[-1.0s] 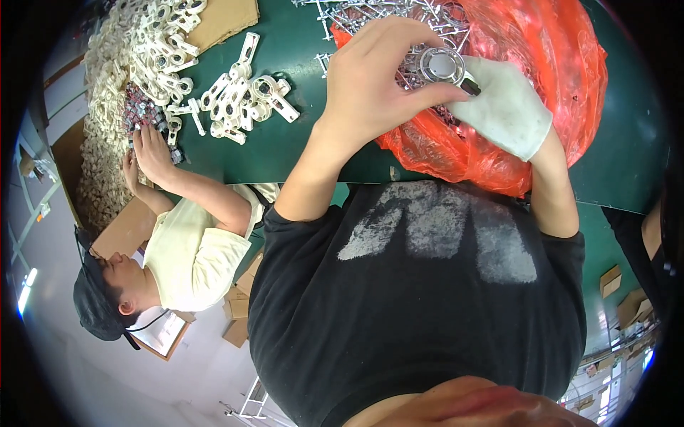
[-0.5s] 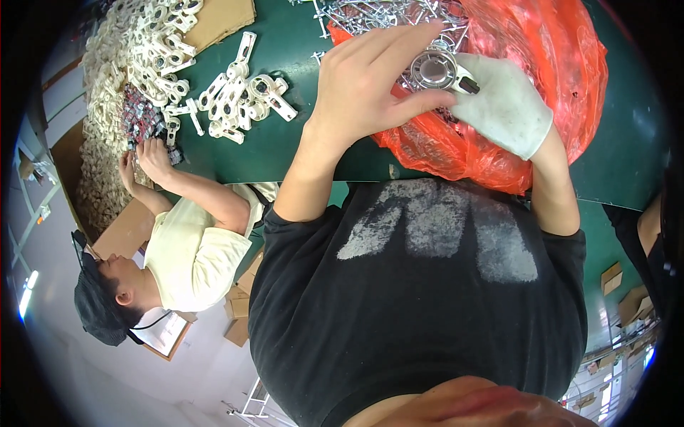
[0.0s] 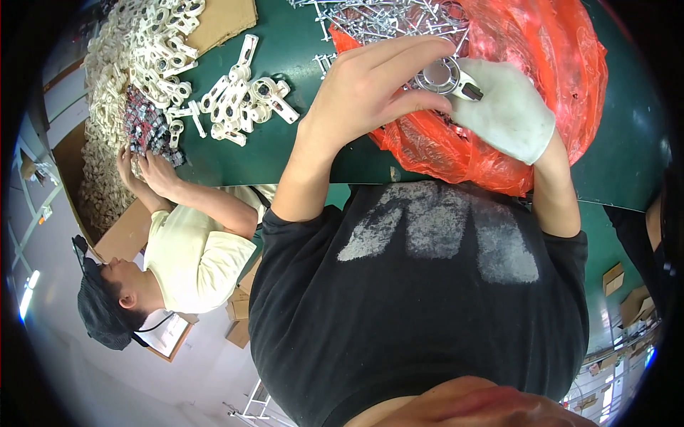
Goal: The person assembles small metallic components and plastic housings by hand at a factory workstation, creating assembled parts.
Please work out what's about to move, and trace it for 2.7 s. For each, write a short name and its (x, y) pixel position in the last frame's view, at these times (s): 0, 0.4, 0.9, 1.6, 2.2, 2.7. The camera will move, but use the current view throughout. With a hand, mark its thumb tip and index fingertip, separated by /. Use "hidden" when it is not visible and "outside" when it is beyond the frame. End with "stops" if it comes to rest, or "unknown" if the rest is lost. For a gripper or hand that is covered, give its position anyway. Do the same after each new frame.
white plastic housing with metal ring: (447, 78) (464, 88) (443, 61) hidden hidden hidden
white plastic housing: (245, 59) (245, 59) (245, 59) (245, 58) (376, 38) (381, 35)
red plastic bag of metal parts: (502, 93) (502, 93) (502, 93) (502, 93) (496, 80) (505, 105)
left hand: (438, 105)/(450, 50) (444, 121)/(468, 63) (424, 51)/(438, 36) (250, 60)/(235, 59) (373, 42)/(370, 34) (379, 40)/(373, 33)
right hand: (444, 99)/(445, 89) (438, 96)/(438, 103) (423, 84)/(430, 67) (425, 85)/(422, 69) (574, 31)/(585, 31) unknown

